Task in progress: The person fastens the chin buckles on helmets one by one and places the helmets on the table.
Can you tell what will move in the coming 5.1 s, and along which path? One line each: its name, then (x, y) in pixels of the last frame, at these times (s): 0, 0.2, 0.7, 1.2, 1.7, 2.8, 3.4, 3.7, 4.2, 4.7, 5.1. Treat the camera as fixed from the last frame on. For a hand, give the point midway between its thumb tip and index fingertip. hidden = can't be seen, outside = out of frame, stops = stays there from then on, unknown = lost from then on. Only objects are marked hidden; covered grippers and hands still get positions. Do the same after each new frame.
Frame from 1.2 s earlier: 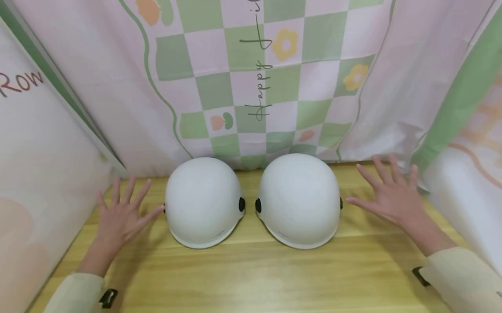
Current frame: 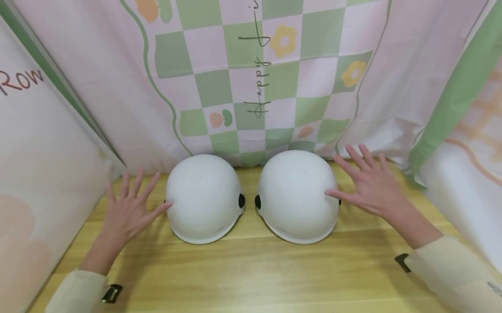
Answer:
right hand: (341, 174) (337, 174) (327, 169) (304, 163) (278, 165) (246, 188) (245, 184) (242, 184) (239, 185) stops

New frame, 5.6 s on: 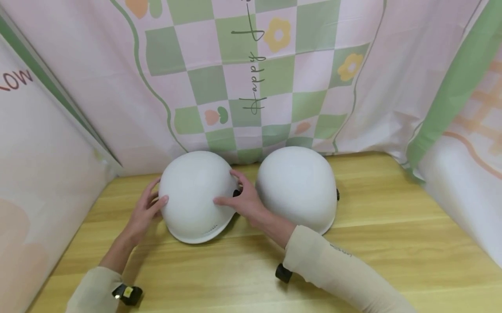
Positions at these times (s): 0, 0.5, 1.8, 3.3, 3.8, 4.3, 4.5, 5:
white helmet with black lining: (198, 197) (200, 197) (196, 195) (190, 190) (188, 188) (188, 185) stops
left hand: (173, 186) (175, 186) (176, 183) (171, 179) (167, 180) (190, 186) (201, 188) (201, 186)
right hand: (233, 183) (235, 183) (236, 180) (237, 170) (234, 166) (233, 165) stops

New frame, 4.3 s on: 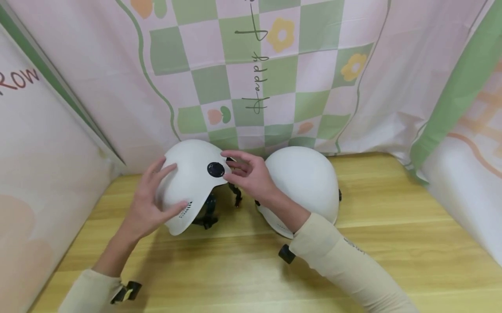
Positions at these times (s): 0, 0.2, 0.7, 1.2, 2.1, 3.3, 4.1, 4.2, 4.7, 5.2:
white helmet with black lining: (191, 184) (191, 184) (189, 182) (186, 180) (182, 180) (177, 186) (175, 185) (174, 185) (178, 184) (179, 186)
left hand: (193, 185) (204, 187) (203, 185) (193, 182) (186, 178) (154, 168) (148, 168) (148, 168) (147, 171) (147, 179)
right hand: (235, 164) (233, 164) (232, 164) (238, 170) (241, 172) (242, 177) (241, 183) stops

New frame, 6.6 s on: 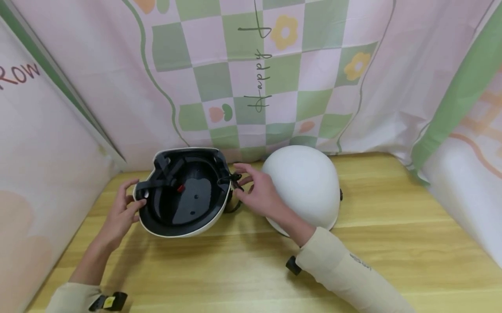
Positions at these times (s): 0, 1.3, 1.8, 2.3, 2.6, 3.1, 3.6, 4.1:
left hand: (153, 188) (152, 188) (151, 189) (152, 189) (152, 189) (154, 189) (158, 186) (174, 188)
right hand: (245, 177) (247, 169) (241, 166) (229, 176) (225, 191) (217, 199) (216, 204) (219, 203)

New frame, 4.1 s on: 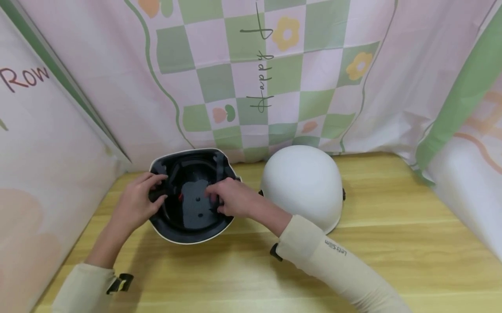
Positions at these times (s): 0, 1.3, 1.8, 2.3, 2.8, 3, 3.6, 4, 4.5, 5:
left hand: (178, 188) (189, 186) (188, 187) (185, 186) (184, 186) (184, 184) (182, 185) (182, 186) (184, 186) (190, 183)
right hand: (221, 203) (222, 194) (222, 193) (223, 194) (223, 191) (224, 191) (223, 193) (225, 193) (226, 192) (230, 192)

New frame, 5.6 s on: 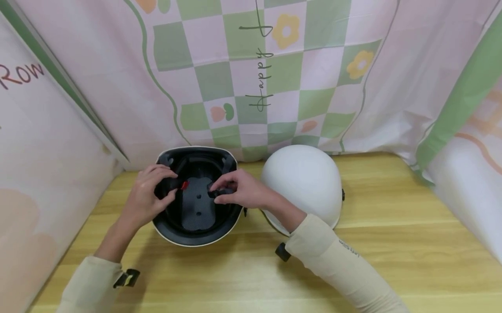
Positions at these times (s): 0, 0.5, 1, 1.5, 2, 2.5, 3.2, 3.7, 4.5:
white helmet with black lining: (197, 196) (195, 196) (194, 195) (194, 194) (190, 196) (188, 198) stops
right hand: (223, 196) (222, 194) (220, 191) (219, 193) (214, 193) (215, 187) (210, 179) stops

